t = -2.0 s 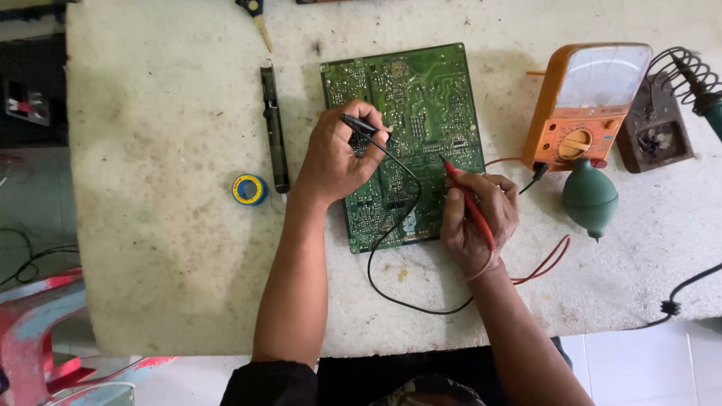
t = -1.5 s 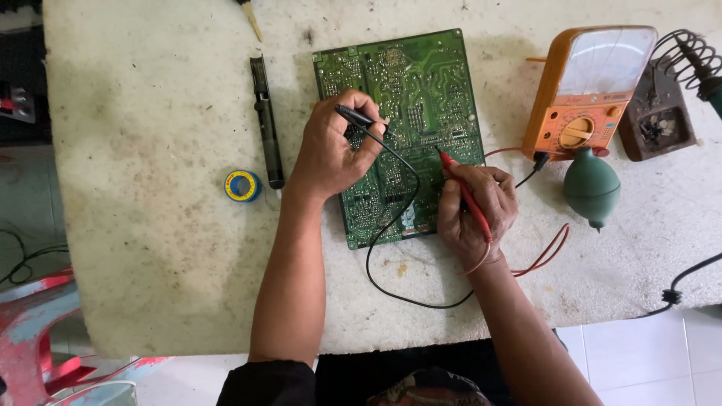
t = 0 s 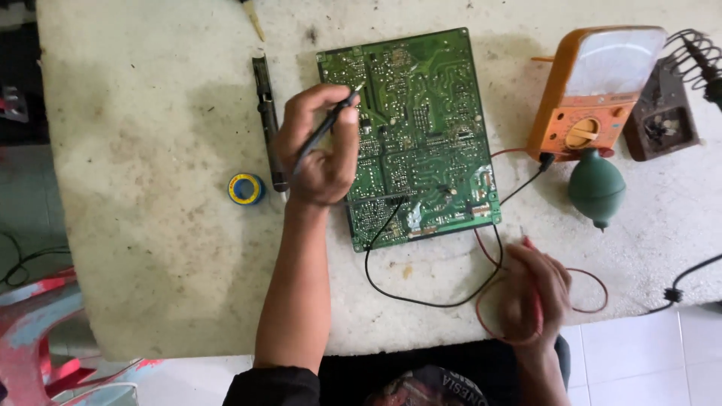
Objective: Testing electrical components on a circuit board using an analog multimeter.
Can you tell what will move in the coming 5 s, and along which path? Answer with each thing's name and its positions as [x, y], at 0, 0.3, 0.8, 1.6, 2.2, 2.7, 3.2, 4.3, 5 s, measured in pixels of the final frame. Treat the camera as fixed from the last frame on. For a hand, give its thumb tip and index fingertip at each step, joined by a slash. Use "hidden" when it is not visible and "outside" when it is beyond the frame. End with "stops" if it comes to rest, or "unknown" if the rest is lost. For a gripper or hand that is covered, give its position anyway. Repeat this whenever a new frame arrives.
black multimeter probe: [333, 116] [366, 115] [367, 116] [367, 116] [369, 116] [367, 116] [366, 117] [376, 129] [379, 134]
red multimeter probe: [534, 284] [536, 278] [537, 277] [537, 278] [538, 278] [538, 277] [537, 277] hidden [532, 228]
left hand: [349, 110]/[344, 93] [378, 112]/[378, 104] [380, 112]/[379, 108] [380, 113]/[379, 111] [381, 113]/[381, 110] [380, 112]/[379, 111] [380, 113]/[379, 111] [400, 131]/[403, 131] [403, 135]/[402, 138]

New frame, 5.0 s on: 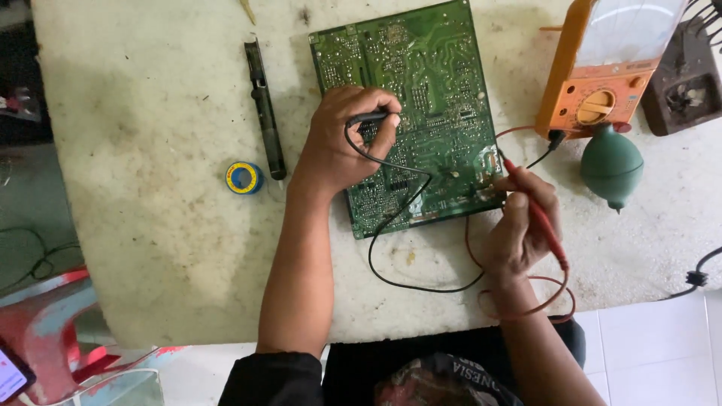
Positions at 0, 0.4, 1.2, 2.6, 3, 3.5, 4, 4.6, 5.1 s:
red multimeter probe: [536, 211] [546, 203] [544, 203] [543, 201] [542, 203] [450, 193] [445, 210] [467, 205] [490, 218]
right hand: [517, 196]/[514, 173] [528, 185]/[528, 176] [524, 184]/[523, 175] [524, 183]/[522, 175] [522, 184]/[522, 175] [420, 201]/[429, 186] [411, 217]/[425, 200] [449, 200]/[444, 179] [471, 196]/[472, 192]

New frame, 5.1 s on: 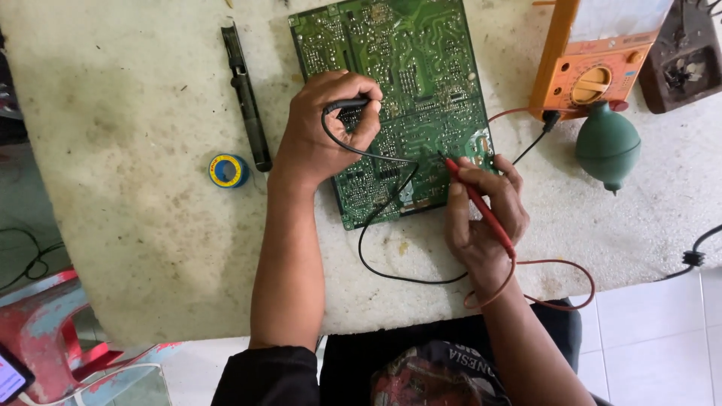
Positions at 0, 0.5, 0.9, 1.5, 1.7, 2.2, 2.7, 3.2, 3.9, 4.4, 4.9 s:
right hand: [461, 183]/[461, 179] [453, 176]/[451, 172] [452, 175]/[451, 170] stops

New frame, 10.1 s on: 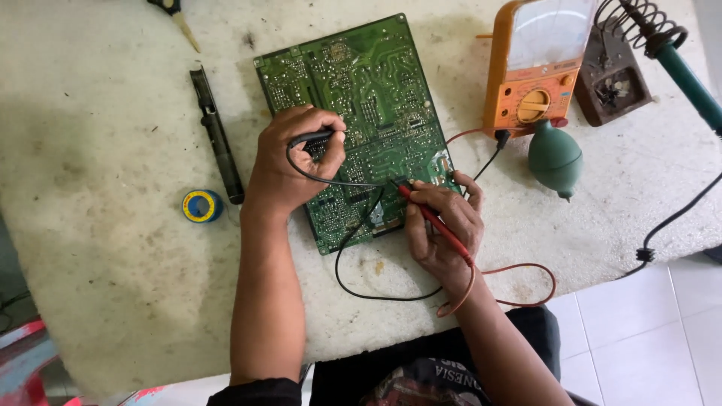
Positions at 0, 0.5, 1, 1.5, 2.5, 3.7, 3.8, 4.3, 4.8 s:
green circuit board: [360, 133] [360, 133] [360, 133] [360, 133] [360, 133] [360, 133] [360, 133] [362, 129] [371, 113]
black multimeter probe: [315, 135] [315, 136] [316, 135] [316, 135] [317, 135] [315, 134] [314, 135] [248, 101] [215, 117]
red multimeter probe: [437, 222] [435, 223] [432, 224] [431, 224] [424, 224] [458, 185] [469, 147] [473, 103] [488, 116]
left hand: [343, 134]/[342, 131] [342, 135]/[342, 136] [342, 135]/[342, 135] [343, 135]/[343, 135] [341, 134]/[343, 134] [343, 133]/[341, 134] [343, 133]/[341, 134] [257, 80]/[262, 70] [229, 89]/[251, 76]
right hand: [407, 204]/[410, 201] [408, 204]/[410, 200] [404, 206]/[406, 202] [403, 206]/[406, 201] [397, 209]/[398, 200] [429, 171]/[434, 158] [442, 133]/[447, 121] [441, 91]/[454, 64] [441, 104]/[464, 91]

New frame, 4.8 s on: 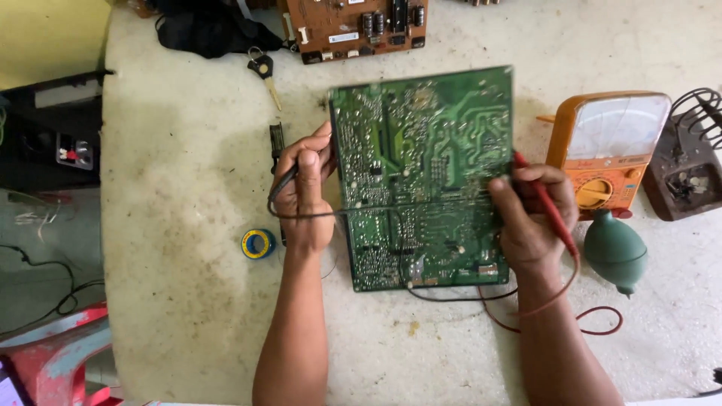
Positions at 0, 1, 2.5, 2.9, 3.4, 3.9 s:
black multimeter probe: [289, 175] [288, 168] [368, 194] stops
red multimeter probe: [545, 201] [542, 193] [489, 207] [488, 206] [493, 205] [497, 205]
left hand: [305, 154]/[325, 142] [306, 151]/[325, 140] [395, 198]/[397, 190] [393, 199]/[399, 190] [397, 197]/[402, 189] [401, 197]/[405, 189]
right hand: [497, 181]/[521, 173] [496, 174]/[518, 169] [463, 204]/[470, 194] [459, 204]/[466, 192] [466, 200]/[473, 191] [469, 200]/[477, 192]

